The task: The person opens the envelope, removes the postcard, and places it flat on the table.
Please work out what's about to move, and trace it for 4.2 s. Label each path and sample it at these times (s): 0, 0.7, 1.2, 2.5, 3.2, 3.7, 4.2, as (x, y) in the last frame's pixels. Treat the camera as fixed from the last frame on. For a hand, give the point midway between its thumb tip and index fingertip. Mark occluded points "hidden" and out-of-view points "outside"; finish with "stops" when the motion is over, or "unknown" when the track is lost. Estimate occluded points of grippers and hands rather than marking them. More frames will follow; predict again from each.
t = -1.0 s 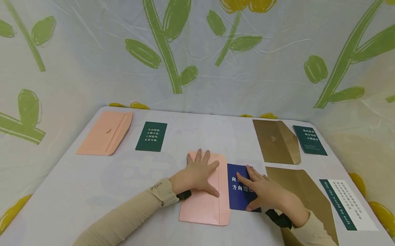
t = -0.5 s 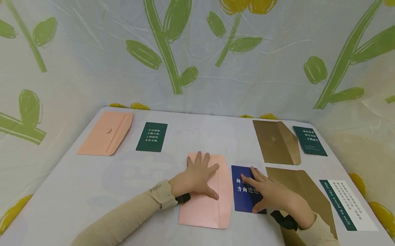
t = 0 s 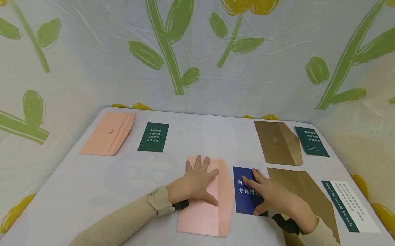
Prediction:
blue postcard with white text: (250, 191) (250, 199) stops
right hand: (248, 197) (249, 206) (249, 207) stops

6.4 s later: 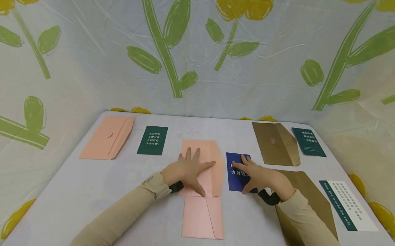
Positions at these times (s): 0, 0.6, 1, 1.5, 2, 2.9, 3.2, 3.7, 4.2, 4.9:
blue postcard with white text: (241, 172) (238, 163) (236, 158) (235, 152) (234, 146) stops
right hand: (238, 179) (235, 169) (234, 163) unknown

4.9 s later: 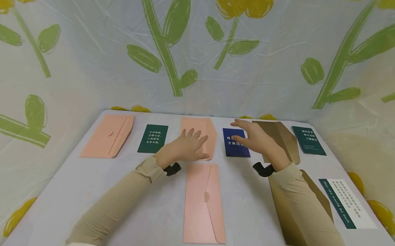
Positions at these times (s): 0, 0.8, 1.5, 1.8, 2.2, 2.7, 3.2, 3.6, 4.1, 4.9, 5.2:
left hand: (209, 147) (203, 197) (200, 201) unknown
right hand: (233, 132) (212, 187) (209, 207) unknown

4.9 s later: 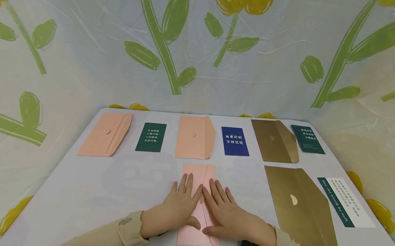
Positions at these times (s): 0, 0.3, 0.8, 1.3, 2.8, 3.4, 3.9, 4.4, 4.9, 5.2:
right hand: (203, 209) (204, 209) (207, 208) (222, 208) (221, 209) unknown

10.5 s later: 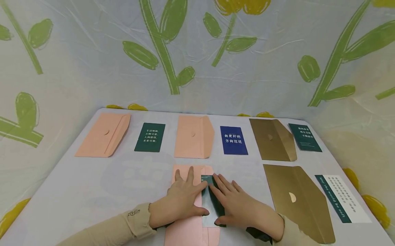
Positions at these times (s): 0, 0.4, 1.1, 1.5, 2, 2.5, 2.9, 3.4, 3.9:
dark green postcard: (213, 200) (214, 201) (224, 200) (230, 200) (237, 199) (245, 198) (246, 198) (246, 199) hidden
right hand: (212, 205) (211, 207) (226, 207) unknown

